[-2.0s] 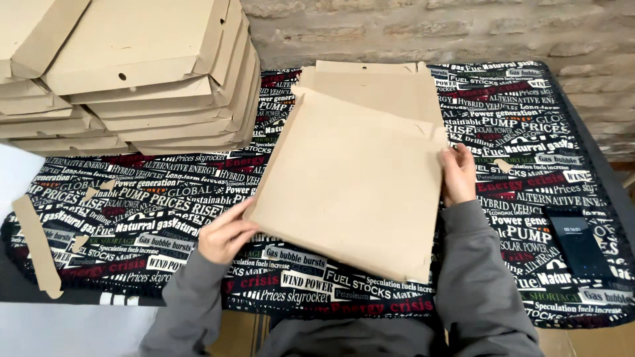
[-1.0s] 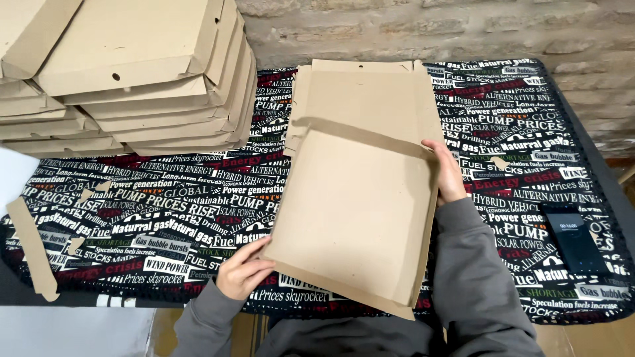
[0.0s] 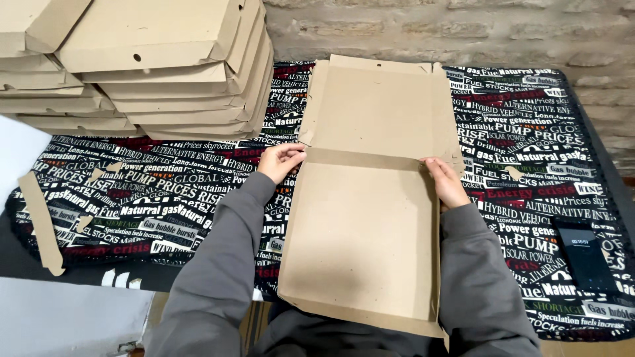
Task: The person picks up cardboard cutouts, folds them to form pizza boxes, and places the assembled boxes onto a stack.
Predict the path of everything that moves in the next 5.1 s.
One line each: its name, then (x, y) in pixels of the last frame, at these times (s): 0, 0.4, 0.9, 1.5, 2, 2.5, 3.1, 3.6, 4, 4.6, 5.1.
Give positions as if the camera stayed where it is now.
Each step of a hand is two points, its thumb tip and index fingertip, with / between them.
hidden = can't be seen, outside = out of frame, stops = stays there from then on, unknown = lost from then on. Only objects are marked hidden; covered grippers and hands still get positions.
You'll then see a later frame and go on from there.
plain brown cardboard pizza box half: (364, 236) (366, 236) (370, 207) (303, 70) (163, 16) outside outside (148, 7) stops
brown cardboard pizza box half with vent holes: (379, 112) (379, 112) (379, 112) (379, 112) (379, 112) (379, 112) (379, 112) (379, 112) (376, 115) (390, 134) (382, 135)
left hand: (304, 156)/(304, 147) (302, 165)/(303, 154) (286, 237)/(290, 192) (197, 168)/(186, 124) (204, 65)/(163, 78) (222, 27)/(164, 6) (228, 20)/(199, 8) (308, 147)/(307, 143) (305, 144)/(308, 138) (316, 181)/(316, 178) (318, 180)/(317, 177)
right hand: (428, 158)/(419, 159) (435, 155)/(427, 155) (459, 150)/(449, 150) (477, 147)/(451, 146) (468, 148)/(444, 148) (462, 147)/(440, 148) (446, 151)/(434, 150) (412, 171)/(416, 157) (398, 179)/(402, 164) (395, 174)/(401, 174) (395, 177)/(403, 177)

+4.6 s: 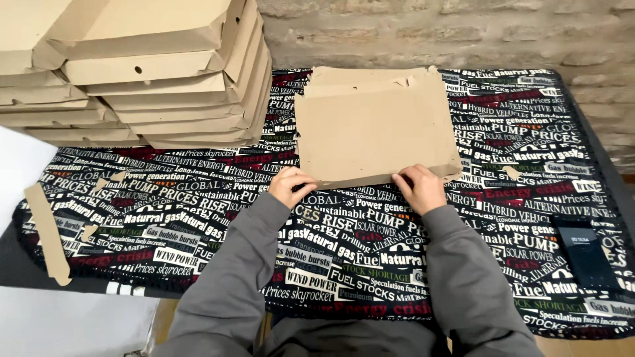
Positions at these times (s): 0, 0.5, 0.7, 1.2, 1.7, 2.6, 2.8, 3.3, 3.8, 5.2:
brown cardboard pizza box half with vent holes: (377, 132) (376, 131) (375, 132) (374, 130) (378, 133) (368, 210) (368, 208) (370, 207) (355, 127) (363, 138)
left hand: (315, 184)/(315, 181) (317, 183)/(316, 180) (320, 182)/(321, 180) (318, 179)/(316, 176) (304, 175)/(302, 175) (278, 250)/(279, 249) (279, 249)/(280, 249) (282, 247)/(283, 248) (279, 173)/(274, 170) (356, 209)/(349, 215)
right hand: (394, 176)/(399, 175) (394, 178)/(402, 178) (393, 179)/(399, 179) (399, 172)/(401, 165) (477, 151)/(471, 150) (471, 151)/(448, 146) (468, 152)/(449, 150) (472, 150)/(451, 144) (440, 169)/(431, 148) (377, 200)/(381, 194)

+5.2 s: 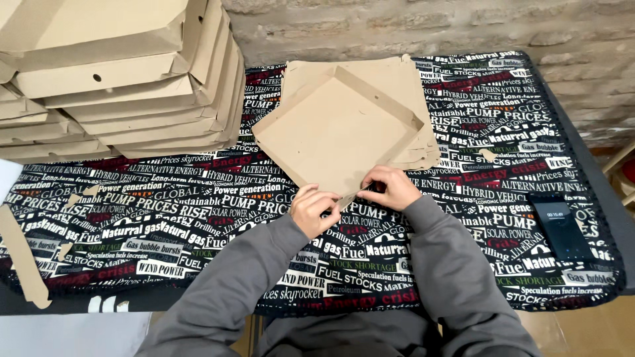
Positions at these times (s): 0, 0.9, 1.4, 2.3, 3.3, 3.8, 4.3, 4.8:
plain brown cardboard pizza box half: (104, 25) (104, 25) (104, 25) (104, 25) (440, 73) (410, 113) (356, 157) (356, 151)
brown cardboard pizza box half with vent holes: (337, 134) (342, 136) (343, 148) (343, 148) (343, 148) (343, 148) (349, 161) (351, 156)
left hand: (339, 204)/(333, 211) (345, 211)/(339, 198) (298, 189)/(293, 166) (287, 114)/(295, 100) (320, 152)/(247, 69) (312, 180)/(298, 151) (286, 191)/(270, 180) (290, 189)/(270, 173)
right hand: (360, 194)/(363, 188) (548, 236)/(571, 238) (546, 237)/(567, 237) (448, 230)/(452, 222) (478, 229)/(489, 188) (444, 193)/(454, 175) (404, 202)/(411, 199) (413, 196)/(416, 190)

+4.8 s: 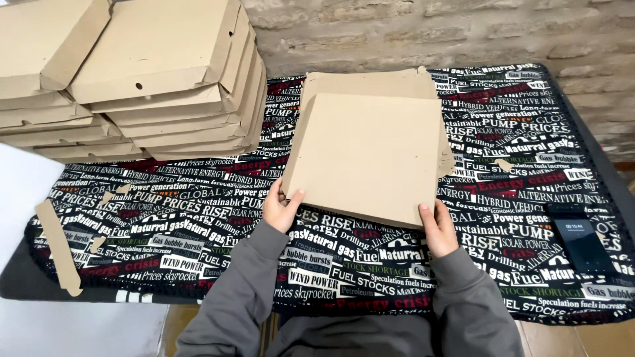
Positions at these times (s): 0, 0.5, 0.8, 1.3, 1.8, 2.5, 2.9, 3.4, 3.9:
plain brown cardboard pizza box half: (367, 157) (364, 154) (341, 191) (339, 200) (337, 207) (332, 209) (341, 207) (347, 190) (265, 141)
left hand: (303, 192)/(285, 176) (281, 183)/(283, 165) (249, 137)/(260, 119) (251, 148)/(248, 132) (234, 154)/(242, 128) (223, 148)/(242, 132) (246, 161)/(243, 142) (289, 255)/(264, 206) (193, 231)/(169, 169)
right hand: (423, 203)/(426, 197) (427, 221)/(437, 191) (422, 241)/(423, 212) (422, 236)/(419, 212) (428, 231)/(422, 211) (422, 231)/(418, 207) (431, 229)/(427, 206) (437, 231)/(436, 211) (372, 208)/(367, 161)

